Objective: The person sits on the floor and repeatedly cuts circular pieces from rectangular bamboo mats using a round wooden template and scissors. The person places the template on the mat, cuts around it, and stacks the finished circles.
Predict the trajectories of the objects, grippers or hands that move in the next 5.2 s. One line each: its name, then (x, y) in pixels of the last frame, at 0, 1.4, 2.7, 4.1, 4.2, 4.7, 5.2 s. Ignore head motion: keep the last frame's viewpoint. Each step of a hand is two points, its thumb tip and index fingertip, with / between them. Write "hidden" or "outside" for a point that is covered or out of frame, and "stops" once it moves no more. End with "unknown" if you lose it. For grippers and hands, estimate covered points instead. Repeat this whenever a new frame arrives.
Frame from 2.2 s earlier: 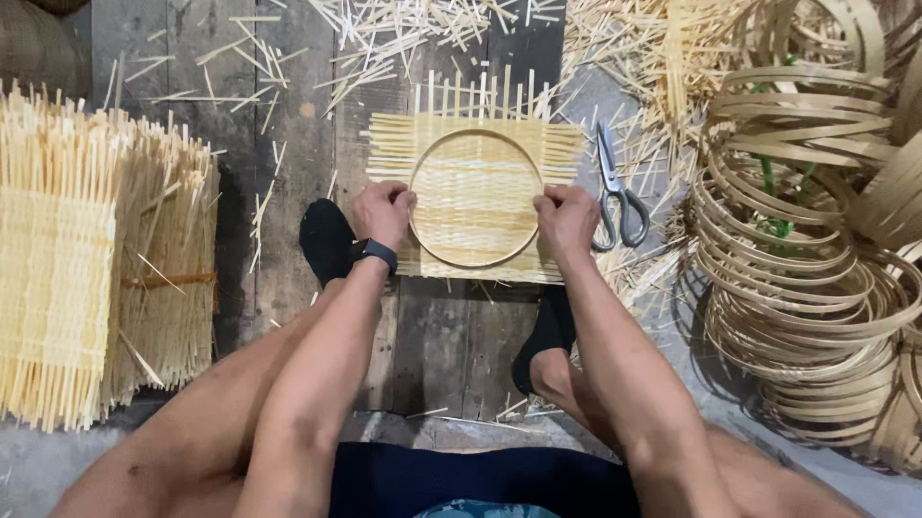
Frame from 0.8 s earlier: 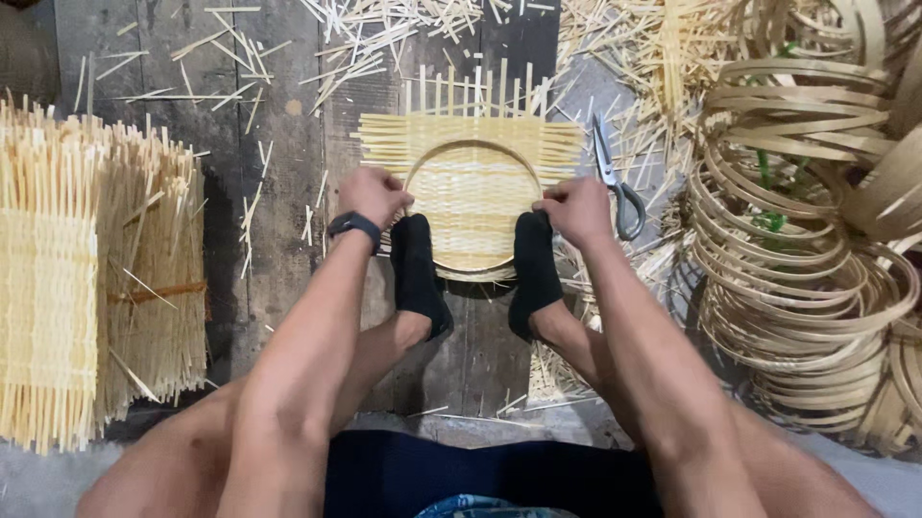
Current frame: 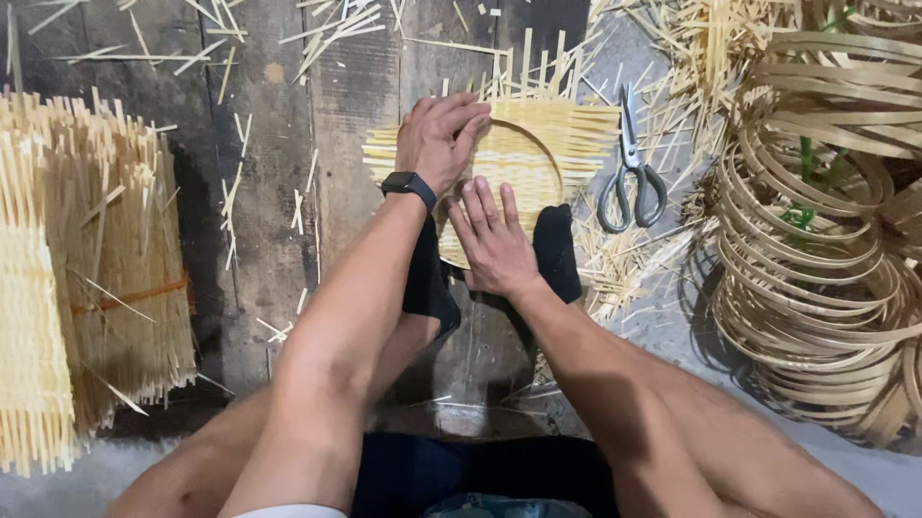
large metal scissors: (631, 165) (631, 165) (669, 223) (573, 202) (565, 196) (567, 196) (575, 193)
round wooden template: hidden hidden (479, 216) (492, 233) (495, 231) (493, 234) (490, 227)
woven bamboo mat: (493, 176) (488, 194) (477, 219) (490, 230) (493, 228) (490, 230) (486, 224)
bamboo hoop: (490, 194) (487, 194) hidden (491, 234) (492, 233) stops
left hand: (482, 121)/(483, 110) (494, 129)/(479, 118) (501, 247)/(464, 164) (507, 271)/(514, 189) (502, 278)/(520, 201) (499, 292)/(525, 218) (526, 256)/(503, 197)
right hand: (469, 258)/(454, 200) (611, 94)/(592, 101) (595, 266)/(600, 259) (583, 227)/(616, 211) (589, 224)/(614, 208) (597, 215)/(608, 200) (590, 212)/(609, 179)

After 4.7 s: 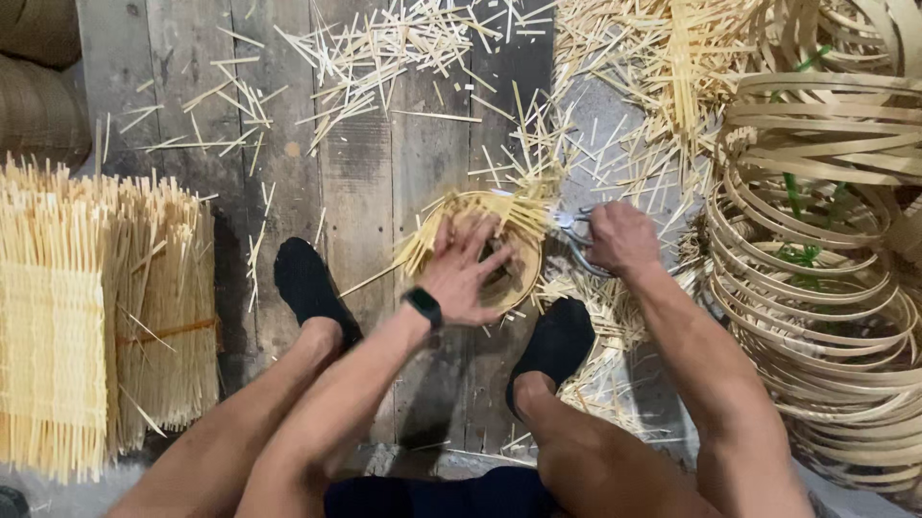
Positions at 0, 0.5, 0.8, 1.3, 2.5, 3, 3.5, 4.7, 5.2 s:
large metal scissors: (559, 220) (566, 217) (550, 212) (551, 218) (546, 220) (538, 217) (530, 219) (642, 213) (642, 213)
round wooden template: (483, 255) (481, 249) (479, 248) (475, 248) (472, 250) (473, 255) (470, 263) (483, 275) (482, 267)
woven bamboo mat: (478, 252) (477, 246) (477, 245) (472, 246) (470, 251) (470, 255) (468, 265) (487, 278) (482, 273)
bamboo hoop: (480, 255) (480, 249) (479, 248) (473, 249) (470, 251) (470, 255) (468, 265) (487, 278) (482, 273)
left hand: (493, 309)/(509, 239) (516, 274)/(492, 223) (504, 285)/(500, 228) (506, 282)/(472, 209) (475, 286)/(464, 208) (509, 272)/(477, 216) (489, 305)/(499, 242) (468, 207)/(461, 203) (428, 254)/(418, 248)
right hand: (589, 236)/(599, 222) (582, 234)/(598, 202) (574, 235)/(589, 210) (577, 236)/(589, 223) (563, 233)/(588, 214) (551, 243)/(580, 209) (557, 242)/(562, 209) (538, 262)/(540, 263) (540, 277)/(542, 276)

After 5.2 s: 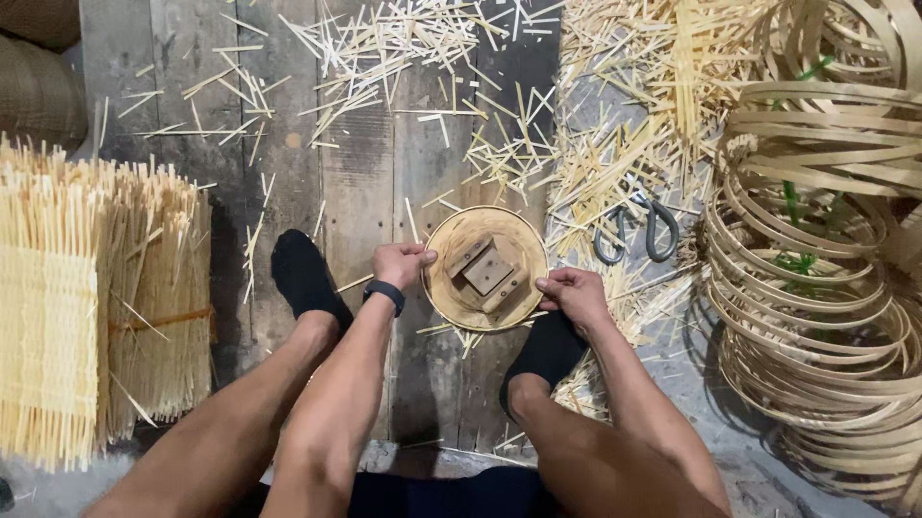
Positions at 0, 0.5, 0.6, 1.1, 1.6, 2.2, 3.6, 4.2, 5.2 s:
round wooden template: (486, 269) (492, 244) (494, 242) (523, 240) (567, 252) (545, 254) (478, 217) (478, 217) hidden
woven bamboo mat: (486, 269) (490, 247) (492, 247) (509, 230) (451, 263) outside stops
bamboo hoop: (486, 269) (490, 247) (492, 247) (509, 233) (451, 263) outside stops
woven bamboo mat: hidden hidden hidden hidden hidden hidden (6, 283) (20, 219) (493, 216)
left hand: (432, 256)/(422, 249) (470, 293)/(476, 287) (472, 291)/(474, 284) (489, 259)/(480, 226) (405, 243)/(405, 239) (494, 231)/(496, 238) outside outside (465, 270)/(435, 211)
right hand: (542, 280)/(544, 279) (532, 281)/(525, 283) (533, 280)/(527, 282) (540, 245)/(520, 237) (620, 260)/(586, 230) (599, 262)/(563, 244) (548, 245)/(534, 244) (599, 241)/(576, 238) (570, 232)/(566, 217)

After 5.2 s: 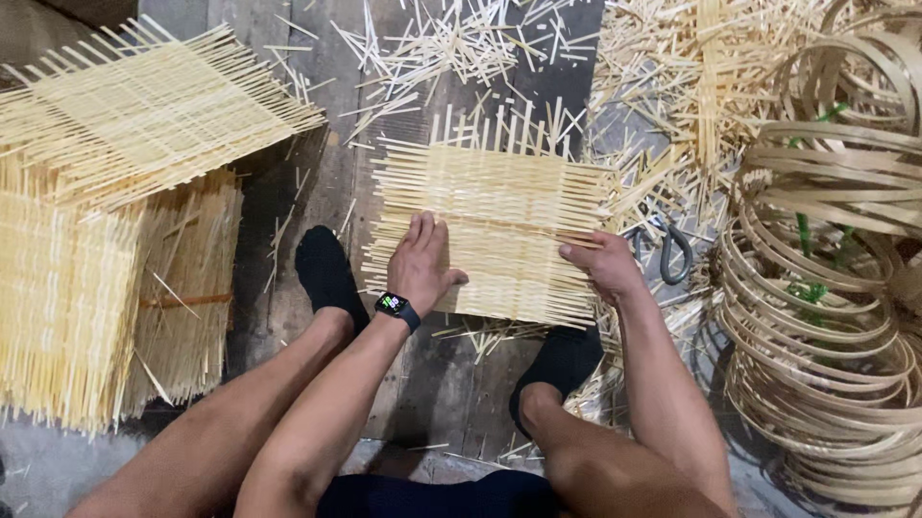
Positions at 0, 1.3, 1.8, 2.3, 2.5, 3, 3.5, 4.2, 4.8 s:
woven bamboo mat: (493, 230) (488, 214) (499, 209) (498, 209) (488, 222) stops
bamboo hoop: hidden outside outside outside outside (826, 251) (801, 311) (717, 266) (598, 258)
bamboo hoop: hidden hidden hidden outside outside (812, 236) (808, 323) outside (897, 405)
left hand: (463, 279)/(439, 221) (459, 290)/(494, 244) (469, 284)/(503, 240) (477, 285)/(505, 237) (555, 282)/(542, 199) (686, 279)/(691, 240) (718, 326)/(726, 299) (617, 209)/(646, 210) (500, 171)/(502, 213)
right hand: (562, 251)/(559, 238) outside outside outside outside (887, 319)/(867, 312) outside/(896, 407) outside (745, 198)/(728, 246)

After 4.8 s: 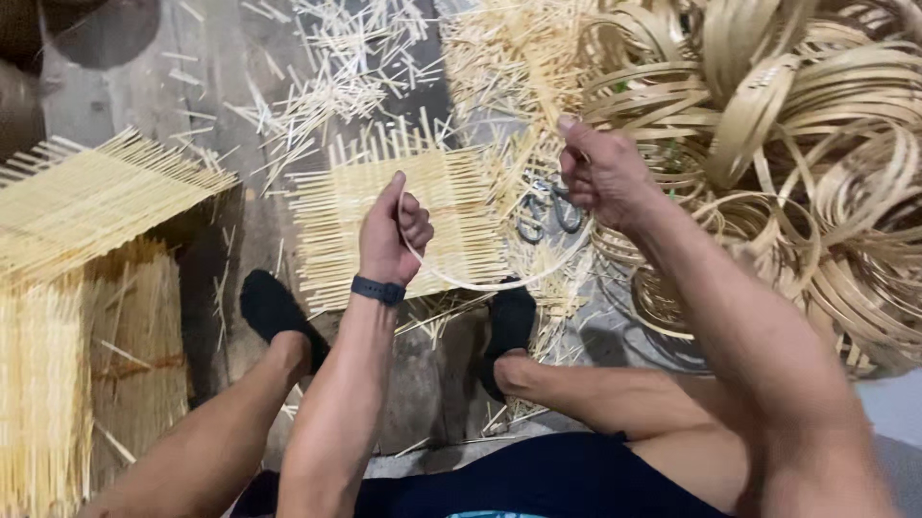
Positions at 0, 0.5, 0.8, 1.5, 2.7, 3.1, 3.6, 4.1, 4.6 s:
woven bamboo mat: (403, 219) (403, 219) (403, 219) (403, 219) (403, 219) (399, 213) (402, 203) (403, 230) (412, 241)
bamboo hoop: (493, 209) (454, 208) (427, 214) (413, 250) (417, 254) (412, 241) (409, 227) (408, 242) (416, 249)
bamboo hoop: (771, 259) (739, 265) stops
left hand: (394, 171)/(408, 203) (348, 175)/(368, 198) (329, 200)/(347, 205) (357, 264)/(349, 258) (363, 269)/(353, 266) (385, 192)/(380, 180) (384, 181)/(386, 181) (385, 186)/(381, 203) (391, 190)/(385, 198)
right hand: (568, 122)/(576, 162) (554, 130)/(554, 175) (508, 170)/(496, 177) (468, 228)/(472, 221) (468, 234)/(472, 227) (389, 309)/(384, 255) (405, 237)/(396, 206) (412, 177)/(422, 193) (442, 184)/(442, 205)

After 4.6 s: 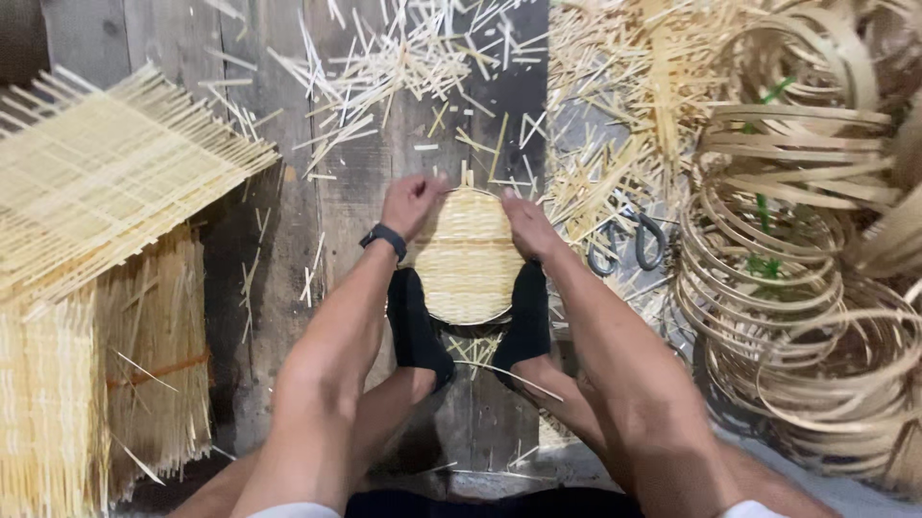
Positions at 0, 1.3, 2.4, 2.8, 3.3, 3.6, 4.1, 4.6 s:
large metal scissors: (624, 233) (616, 320) (534, 248) (534, 237) (546, 242) (539, 231) (541, 235) (555, 239)
round wooden template: hidden (474, 239) (466, 264) (471, 264) (474, 269) stops
woven bamboo mat: (467, 256) (474, 238) (468, 262) (475, 262) (479, 267) stops
left hand: (450, 185)/(441, 187) (483, 279)/(448, 202) (498, 292)/(458, 227) (494, 302)/(469, 231) (479, 315)/(482, 242) (473, 313)/(492, 247) (505, 284)/(437, 237) (488, 306)/(461, 226)
right hand: (511, 188)/(504, 206) (600, 325)/(604, 338) (551, 275)/(576, 258) (551, 258)/(574, 240) (563, 252)/(578, 238) (549, 254)/(572, 232) (555, 254)/(577, 233) (565, 257)/(576, 233)

